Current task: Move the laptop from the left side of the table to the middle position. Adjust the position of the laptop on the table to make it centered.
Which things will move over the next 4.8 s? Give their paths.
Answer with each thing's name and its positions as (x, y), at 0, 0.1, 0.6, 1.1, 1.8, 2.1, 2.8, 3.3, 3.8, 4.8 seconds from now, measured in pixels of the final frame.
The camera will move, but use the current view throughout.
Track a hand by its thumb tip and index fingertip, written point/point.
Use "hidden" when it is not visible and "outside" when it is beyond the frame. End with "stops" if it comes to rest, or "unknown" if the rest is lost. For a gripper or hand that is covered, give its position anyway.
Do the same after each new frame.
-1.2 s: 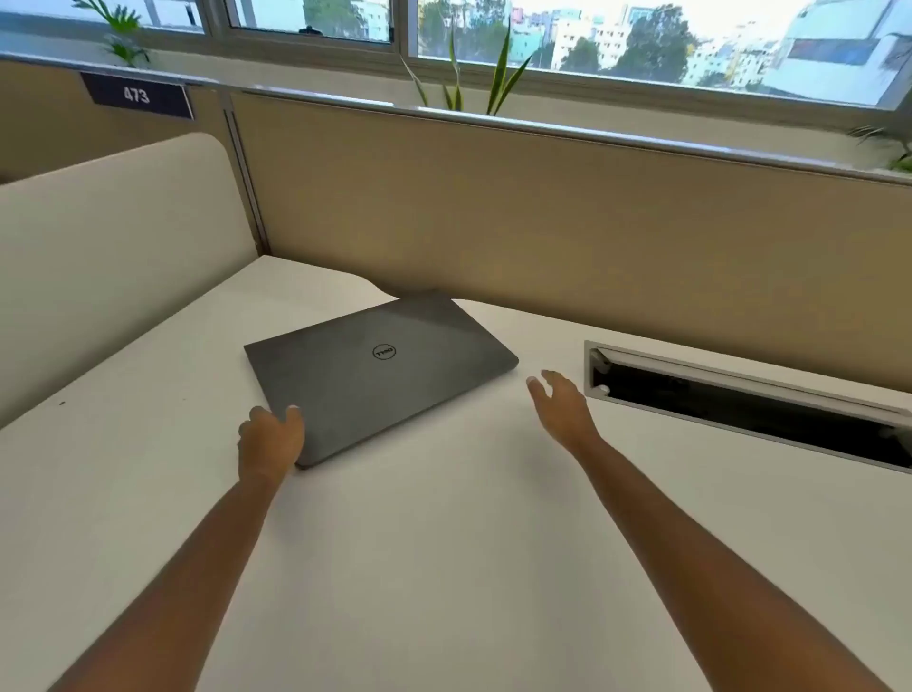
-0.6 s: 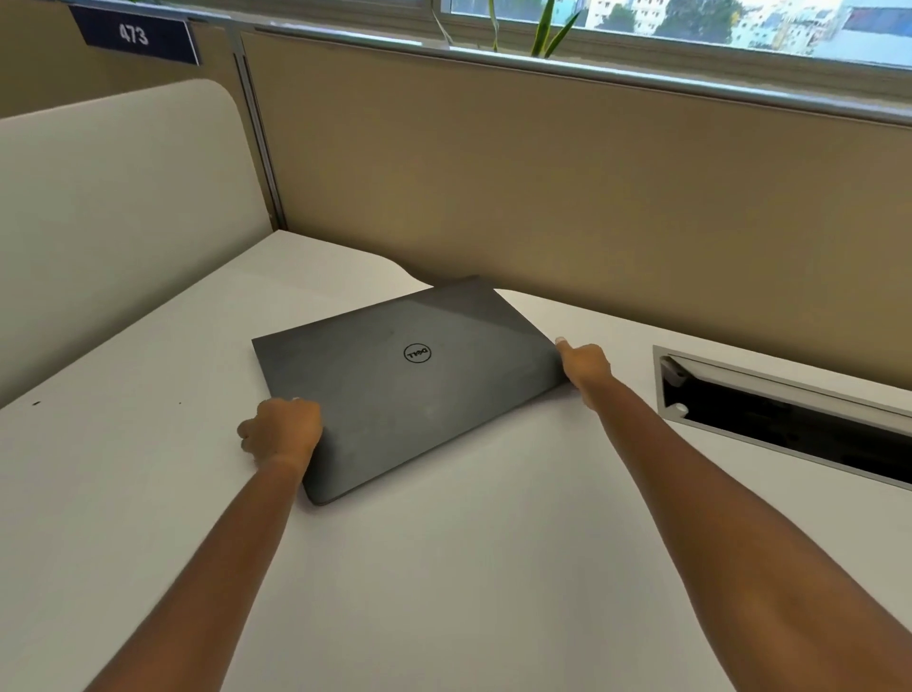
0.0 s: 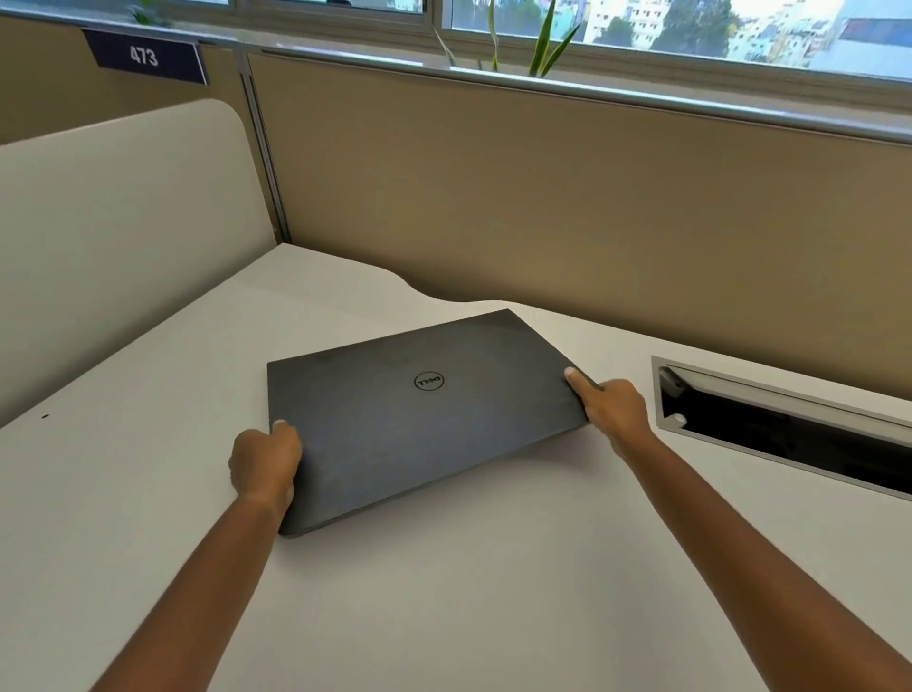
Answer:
dark gray Dell laptop: (428, 407) (442, 422) (658, 553) (848, 660) (822, 642) (816, 640) (838, 653) (843, 656) (832, 658) (843, 657)
left hand: (277, 424)/(283, 445) (285, 434)/(297, 465) (444, 519)/(448, 577) (590, 569)/(612, 640) (600, 568)/(613, 625) (605, 581)/(622, 615) (643, 622)/(585, 570) (616, 584)/(636, 660) (599, 585)/(610, 617) (593, 568)/(619, 616)
right hand: (568, 367)/(596, 409) (592, 383)/(615, 430) (881, 554)/outside outside outside outside outside outside outside outside

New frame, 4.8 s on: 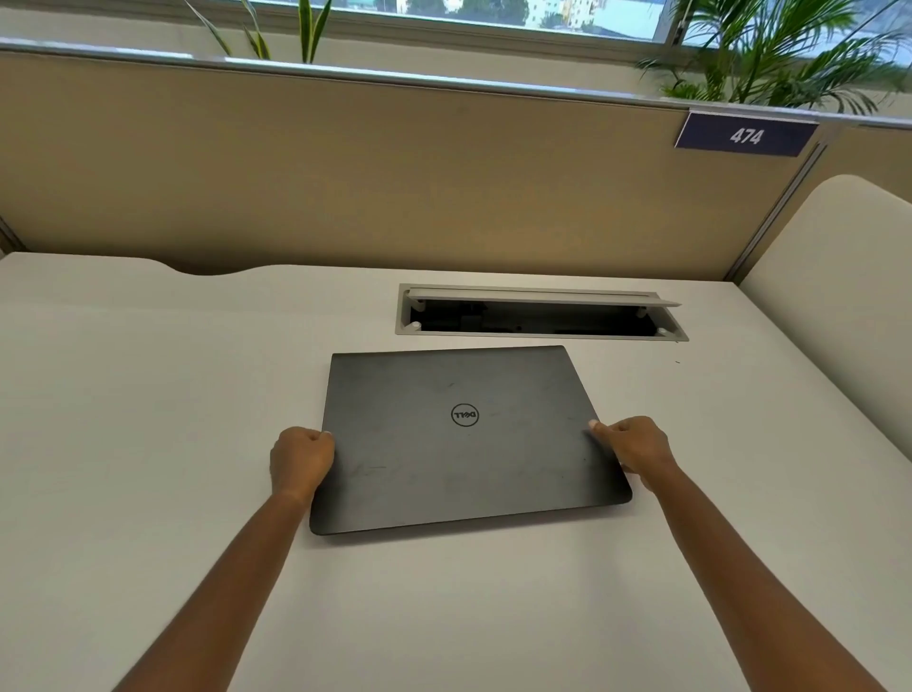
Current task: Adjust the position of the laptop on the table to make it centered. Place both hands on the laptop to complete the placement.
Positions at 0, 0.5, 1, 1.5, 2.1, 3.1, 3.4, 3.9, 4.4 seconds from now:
left hand: (320, 439)/(320, 457) (328, 444)/(319, 457) (320, 464)/(314, 488) (321, 470)/(322, 490) (318, 468)/(315, 481) (311, 481)/(314, 501) (311, 482)/(317, 505) (423, 462)/(399, 418) (466, 473)/(437, 424)
right hand: (590, 421)/(619, 447) (586, 470)/(599, 479) (599, 476)/(607, 480) (606, 486)/(609, 474) (615, 493)/(614, 485) (623, 498)/(619, 489) (627, 499)/(614, 498) (520, 463)/(529, 429) (490, 469)/(507, 429)

